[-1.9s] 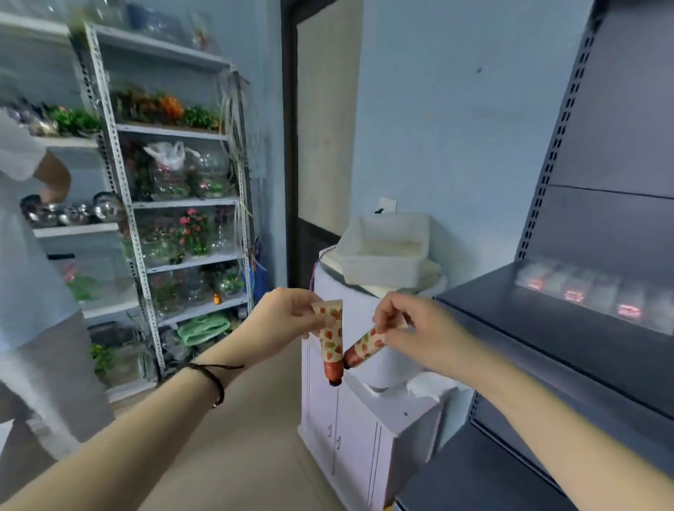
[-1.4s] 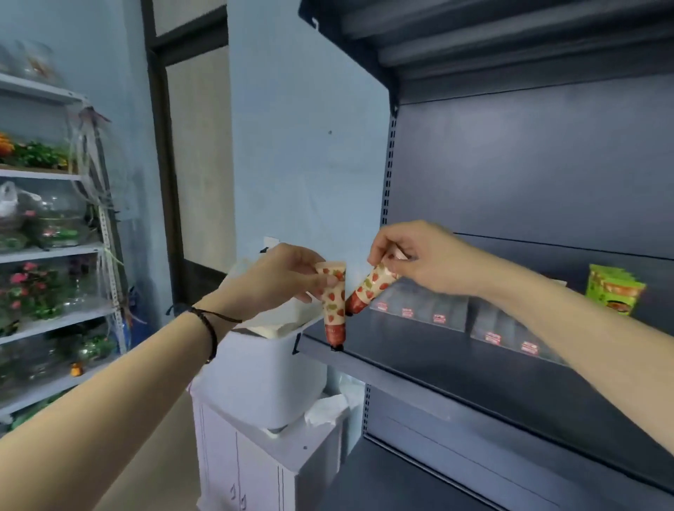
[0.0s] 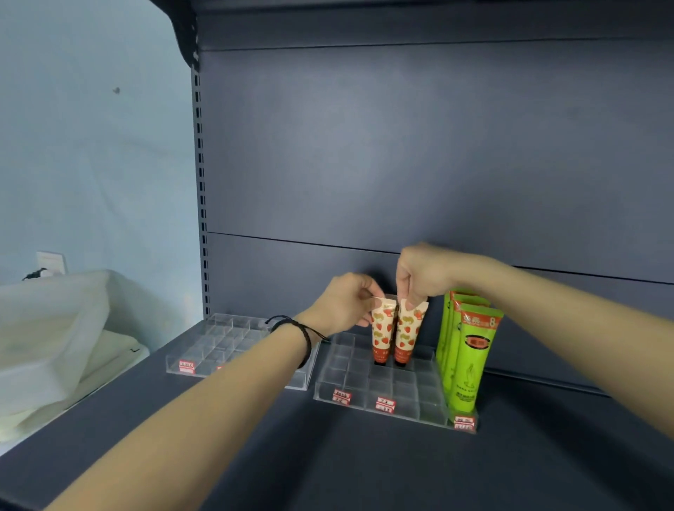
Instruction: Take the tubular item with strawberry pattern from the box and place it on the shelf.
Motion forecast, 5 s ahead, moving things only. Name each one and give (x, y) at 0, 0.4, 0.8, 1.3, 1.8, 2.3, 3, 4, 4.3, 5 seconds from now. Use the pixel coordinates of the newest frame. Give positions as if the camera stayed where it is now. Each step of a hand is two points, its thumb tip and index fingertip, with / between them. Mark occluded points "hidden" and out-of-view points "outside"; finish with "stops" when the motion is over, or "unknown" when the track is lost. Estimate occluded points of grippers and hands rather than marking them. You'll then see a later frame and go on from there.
left hand: (376, 299)/(381, 301) (378, 303)/(381, 305) (386, 304)/(384, 302) (324, 305)/(319, 304) outside unknown
right hand: (406, 310)/(400, 301) (404, 315)/(399, 307) (406, 311)/(396, 304) (353, 289)/(372, 295) outside outside outside outside outside outside

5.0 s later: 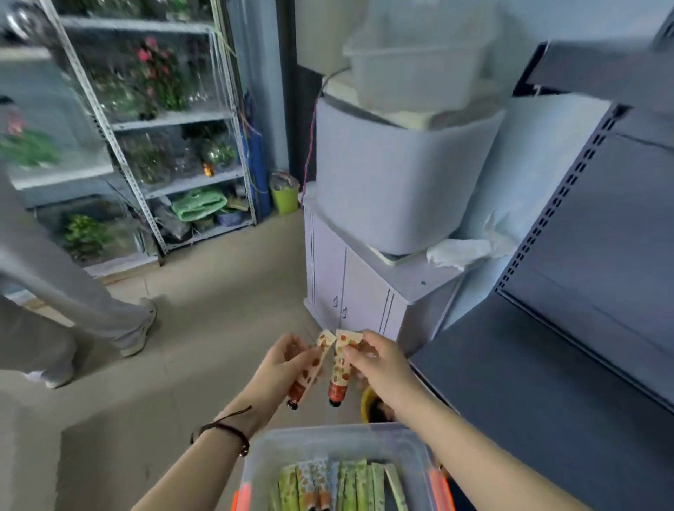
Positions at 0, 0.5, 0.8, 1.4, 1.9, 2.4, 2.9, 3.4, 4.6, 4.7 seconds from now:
strawberry-patterned tube: (310, 370) (347, 31) hidden hidden hidden hidden hidden hidden hidden hidden
strawberry-patterned tube: (342, 368) (410, 15) hidden hidden hidden hidden hidden hidden hidden hidden
left hand: (317, 350)/(310, 355) outside unknown
right hand: (339, 345)/(343, 341) (415, 2)/(400, 41) unknown

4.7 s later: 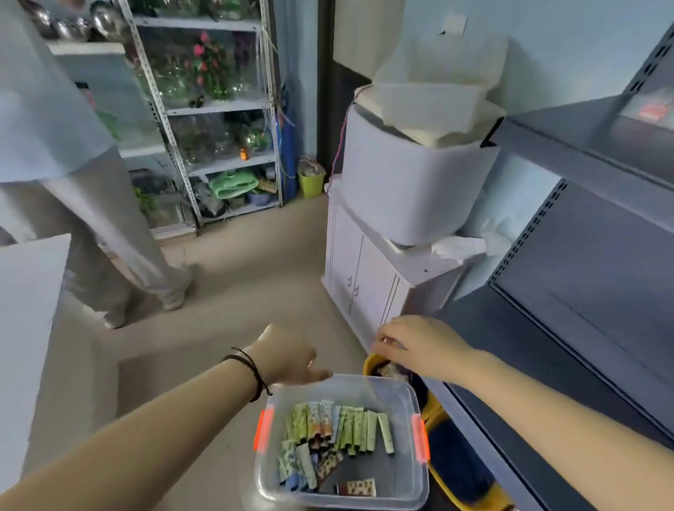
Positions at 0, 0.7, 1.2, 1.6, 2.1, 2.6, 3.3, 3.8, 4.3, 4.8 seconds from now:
strawberry-patterned tube: (327, 465) (327, 465) (327, 465) (333, 461) (344, 477) (339, 463) (328, 334) (366, 127) outside outside
strawberry-patterned tube: (356, 488) (356, 488) (350, 492) (349, 475) (360, 471) (356, 457) (348, 338) (409, 136) outside outside
left hand: (334, 367)/(302, 366) (336, 467)/(319, 470) (337, 468)/(328, 468) (328, 471)/(329, 465) (327, 472)/(333, 465) (329, 454)/(335, 449) (326, 318)/(323, 322) (365, 102)/(375, 103) outside outside
right hand: (369, 340)/(388, 350) (352, 464)/(373, 469) (362, 490)/(363, 484) (358, 468)/(357, 471) (364, 463)/(364, 466) (358, 448)/(362, 457) (353, 327)/(354, 340) (413, 113)/(412, 118) outside outside

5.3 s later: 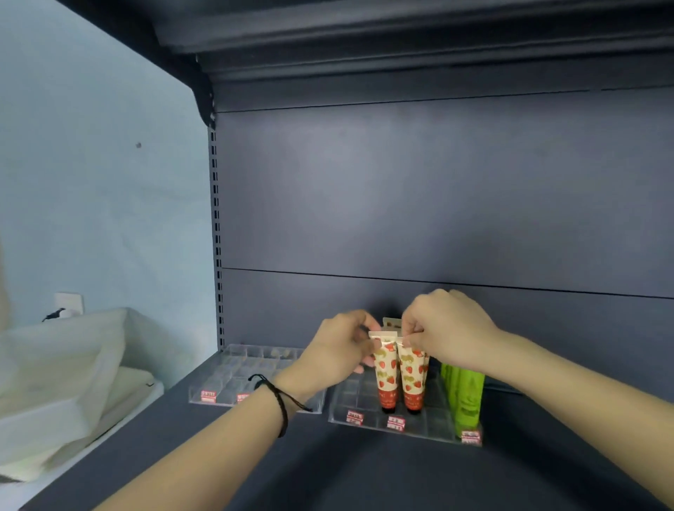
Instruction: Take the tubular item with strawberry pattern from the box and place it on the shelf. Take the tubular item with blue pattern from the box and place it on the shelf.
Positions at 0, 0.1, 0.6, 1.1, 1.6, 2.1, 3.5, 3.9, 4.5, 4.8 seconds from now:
strawberry-patterned tube: (386, 371) (391, 371) (391, 381) stops
left hand: (376, 338)/(379, 334) (381, 340)/(384, 335) (386, 350)/(391, 345) (391, 350)/(388, 344) (308, 355)/(306, 355) outside outside unknown
right hand: (397, 332)/(399, 333) (401, 334)/(401, 337) (412, 335)/(410, 341) (409, 338)/(411, 341) (329, 349)/(347, 344) outside outside outside unknown

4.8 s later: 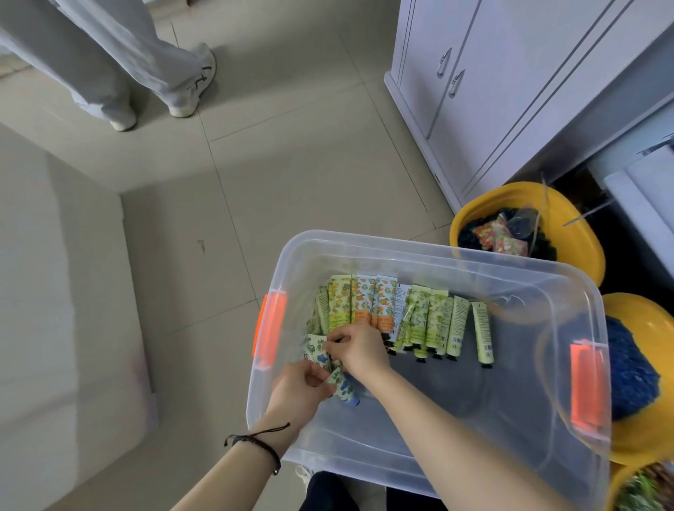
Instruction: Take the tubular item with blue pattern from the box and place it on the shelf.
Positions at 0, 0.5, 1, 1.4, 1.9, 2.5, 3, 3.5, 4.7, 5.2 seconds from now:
blue-patterned tube: (342, 386) (363, 368) (401, 264) hidden hidden hidden hidden hidden hidden hidden
blue-patterned tube: (318, 353) (393, 344) (478, 265) hidden hidden hidden hidden hidden hidden hidden
left hand: (333, 384)/(326, 379) (355, 362)/(353, 358) (411, 243)/(407, 230) unknown
right hand: (322, 342)/(324, 341) (402, 334)/(401, 333) (494, 238)/(467, 225) unknown

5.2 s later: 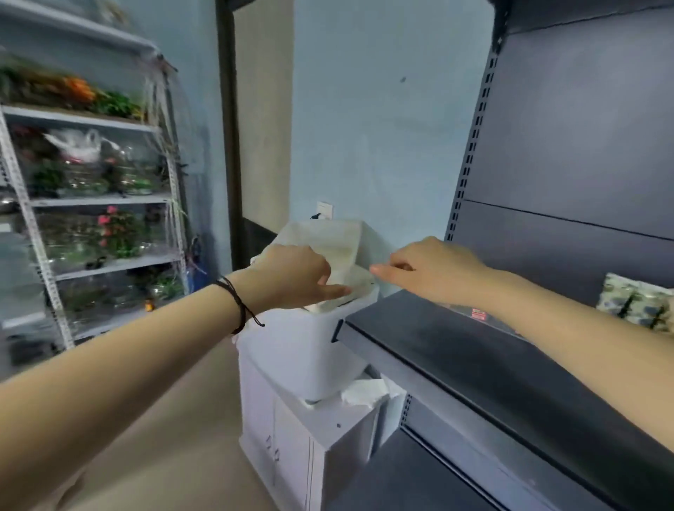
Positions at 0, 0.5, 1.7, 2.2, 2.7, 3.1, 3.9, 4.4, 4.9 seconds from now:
blue-patterned tube: hidden hidden outside outside outside outside outside outside (203, 408)
blue-patterned tube: hidden hidden outside outside outside outside outside outside (247, 398)
left hand: (352, 285)/(317, 287) outside outside outside outside outside outside outside (217, 382)/(221, 376)
right hand: (370, 263)/(411, 283) (165, 497)/(211, 503) outside outside outside outside outside outside (247, 384)/(251, 384)

